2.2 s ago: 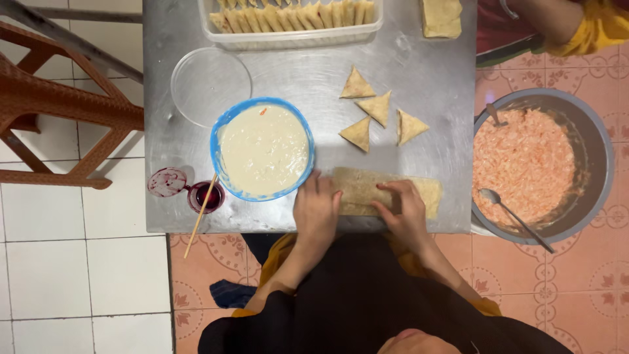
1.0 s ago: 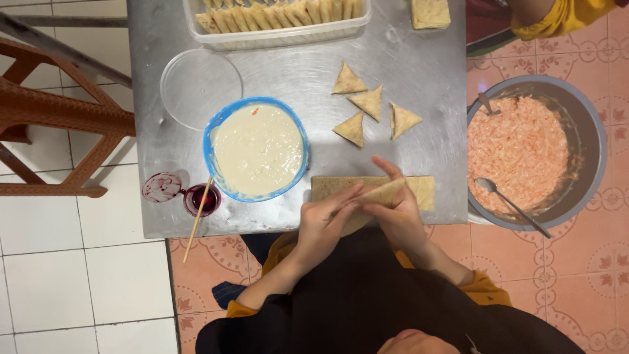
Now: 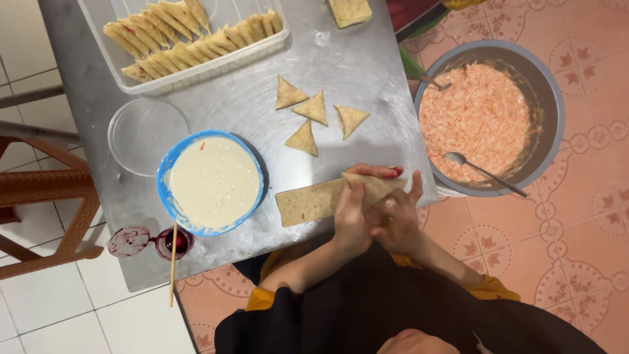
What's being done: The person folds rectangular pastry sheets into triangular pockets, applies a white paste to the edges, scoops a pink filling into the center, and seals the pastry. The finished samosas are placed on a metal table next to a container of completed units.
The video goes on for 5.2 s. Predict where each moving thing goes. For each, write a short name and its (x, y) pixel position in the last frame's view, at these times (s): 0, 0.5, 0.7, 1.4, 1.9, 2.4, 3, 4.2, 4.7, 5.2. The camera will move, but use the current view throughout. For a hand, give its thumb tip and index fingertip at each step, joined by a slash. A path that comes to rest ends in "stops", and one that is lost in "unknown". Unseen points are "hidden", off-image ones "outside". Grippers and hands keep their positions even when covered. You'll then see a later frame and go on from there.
pastry sheet folded into a samosa: (374, 190) (403, 218) (412, 226) (366, 179) (368, 176) (381, 178) (398, 189) (306, 221) (266, 243) (226, 246)
metal spoon: (484, 173) (484, 173) (484, 173) (461, 166) (465, 174) (470, 186) (429, 187) (458, 181) stops
left hand: (354, 180)/(373, 167) (388, 229)/(405, 199) (390, 233)/(409, 213) (353, 191)/(354, 163) (357, 189)/(356, 160) (368, 188)/(369, 161) (379, 183)/(387, 158) (312, 229)/(307, 211) (265, 250)/(261, 227) (219, 253)/(213, 235)
right hand: (367, 229)/(371, 205) (421, 207)/(445, 178) (456, 191)/(482, 163) (472, 179)/(469, 172) (485, 181)/(486, 171) (489, 193)/(495, 184) (458, 206)/(460, 209) (335, 242)/(321, 206) (286, 269)/(257, 252) (221, 204)/(202, 217)

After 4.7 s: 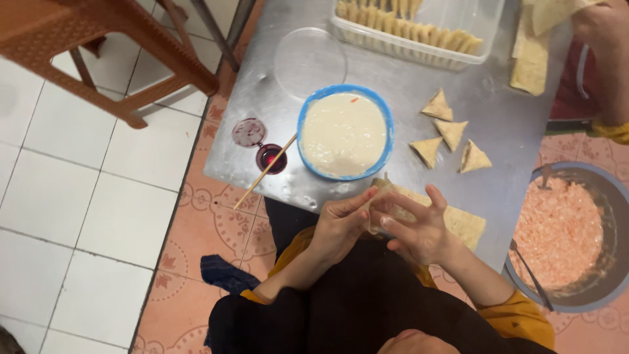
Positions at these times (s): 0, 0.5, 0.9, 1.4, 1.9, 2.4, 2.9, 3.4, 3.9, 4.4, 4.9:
pastry sheet folded into a samosa: (377, 208) (331, 189) (350, 189) (346, 226) (369, 210) (386, 198) (345, 197) (347, 200) (367, 204) (357, 204) (323, 187)
left hand: (364, 214)/(372, 193) (323, 191)/(323, 173) (341, 190)/(343, 173) (338, 189)/(348, 172) (363, 207)/(348, 164) (363, 205)/(366, 206) (348, 198)/(365, 189) (341, 209)/(355, 201) (339, 213)/(364, 198) (340, 190)/(349, 212) (321, 188)/(324, 172)
right hand: (389, 240)/(378, 211) (364, 153)/(345, 153) (382, 185)/(393, 159) (356, 237)/(343, 226) (372, 193)/(395, 151) (370, 195)/(383, 180) (391, 196)/(374, 195) (381, 184)/(389, 164) (381, 216)/(395, 167) (359, 212)/(378, 177) (364, 145)/(342, 135)

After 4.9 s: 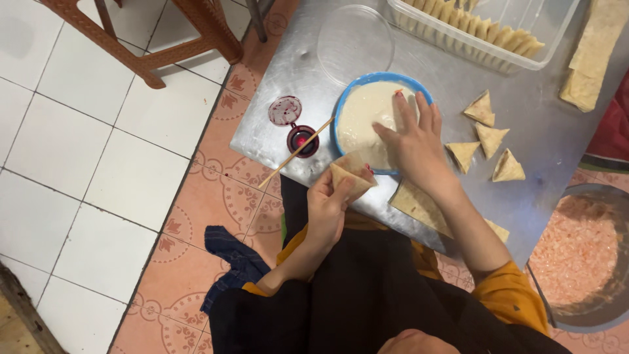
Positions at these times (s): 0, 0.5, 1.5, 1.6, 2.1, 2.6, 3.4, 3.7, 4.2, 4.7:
pastry sheet folded into a samosa: (351, 178) (367, 185) (399, 204) (401, 206) (444, 115) stops
pastry sheet folded into a samosa: (428, 209) (428, 209) (428, 209) (428, 209) (428, 209) (468, 221) (447, 213) (614, 310) (521, 262) (539, 251)
left hand: (350, 179)/(354, 162) (369, 186)/(375, 173) (398, 214)/(387, 162) (414, 210)/(404, 157) (407, 208)/(394, 183) (400, 199)/(405, 192) (393, 199)/(401, 195) (403, 202)/(414, 194) (461, 253)/(481, 251) (467, 242)/(480, 229)
right hand: (401, 141)/(380, 127) (403, 182)/(392, 174) (413, 200)/(420, 174) (420, 203)/(427, 181) (466, 163)/(479, 159) (393, 207)/(416, 192) (430, 216)/(448, 205) outside (521, 262)/(550, 244) (491, 259)/(530, 218)

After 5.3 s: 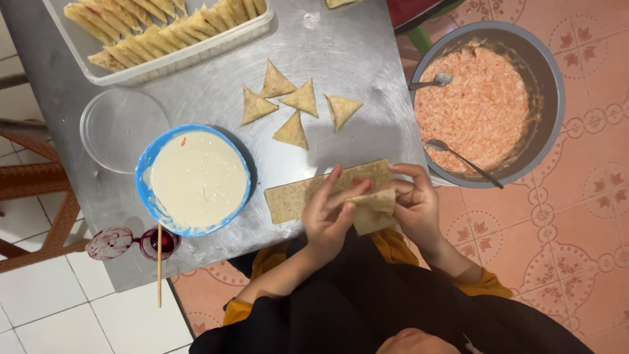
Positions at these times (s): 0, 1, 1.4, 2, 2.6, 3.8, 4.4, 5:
pastry sheet folded into a samosa: (374, 209) (418, 202) (414, 159) (420, 143) (450, 142) (410, 171) (328, 223) outside
metal spoon: (464, 161) (464, 161) (467, 163) (462, 169) (464, 170) (464, 163) (463, 183) (463, 183)
left hand: (351, 203)/(338, 166) (362, 230)/(383, 205) (343, 194)/(347, 166) (340, 180)/(340, 154) (364, 177)/(362, 153) (368, 188)/(372, 159) (343, 207)/(349, 182) (263, 237)/(262, 210)
right hand: (383, 200)/(390, 163) (397, 207)/(415, 179) (490, 168)/(492, 162) (484, 178)/(485, 166) (491, 186)/(499, 171) (485, 171)/(488, 153) (376, 219)/(366, 203) (285, 254)/(254, 241)

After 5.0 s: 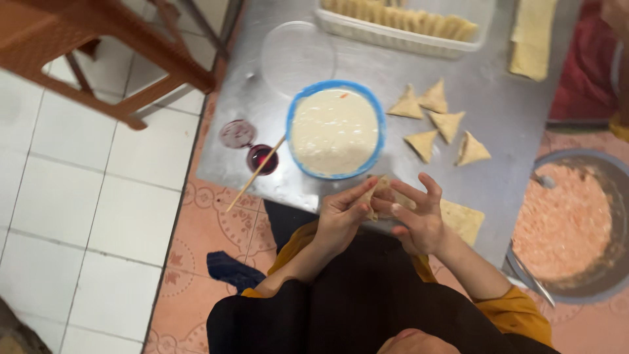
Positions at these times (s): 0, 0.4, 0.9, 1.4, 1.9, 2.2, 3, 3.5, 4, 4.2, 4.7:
pastry sheet folded into a samosa: (379, 199) (322, 190) (342, 188) (340, 228) (367, 206) (362, 200) (355, 198) (372, 199) (341, 197) (310, 179) (339, 187)
left hand: (364, 206)/(372, 184) (306, 192)/(309, 177) (326, 190)/(327, 175) (334, 193)/(332, 173) (342, 206)/(328, 167) (346, 185)/(362, 198) (347, 208)/(360, 191) (346, 210)/(366, 190) (342, 210)/(319, 175) (314, 186)/(309, 167) (340, 196)/(339, 173)
right hand: (393, 229)/(381, 202) (350, 140)/(326, 131) (367, 175)/(371, 148) (346, 235)/(337, 221) (360, 205)/(376, 178) (374, 211)/(369, 210) (387, 175)/(392, 148) (381, 218)/(411, 158) (358, 200)/(380, 159) (357, 157)/(333, 143) (354, 174)/(365, 165)

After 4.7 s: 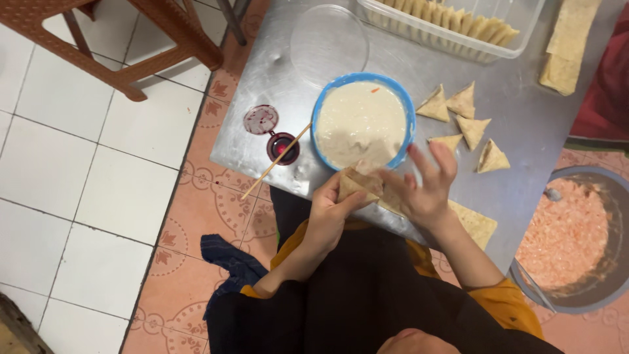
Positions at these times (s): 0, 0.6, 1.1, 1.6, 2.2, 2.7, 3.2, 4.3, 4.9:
pastry sheet folded into a samosa: (360, 185) (398, 199) (424, 195) (465, 156) stops
rectangular pastry sheet: (468, 222) (468, 222) (468, 222) (442, 209) (601, 276) (532, 255) (543, 241) (582, 237) (558, 295)
left hand: (364, 194)/(363, 170) (400, 207)/(399, 148) (414, 211)/(412, 172) (400, 211)/(397, 198) (423, 206)/(427, 195) (484, 238)/(506, 233) (480, 233)/(499, 220) (514, 211)/(533, 215) (490, 285)/(516, 278)
right hand: (381, 174)/(397, 166) (408, 206)/(413, 199) (460, 182)/(480, 170) (410, 204)/(427, 189) (621, 283)/outside (536, 249)/(563, 235) (483, 239)/(512, 207) (496, 255)/(512, 231) (555, 291)/(585, 278)

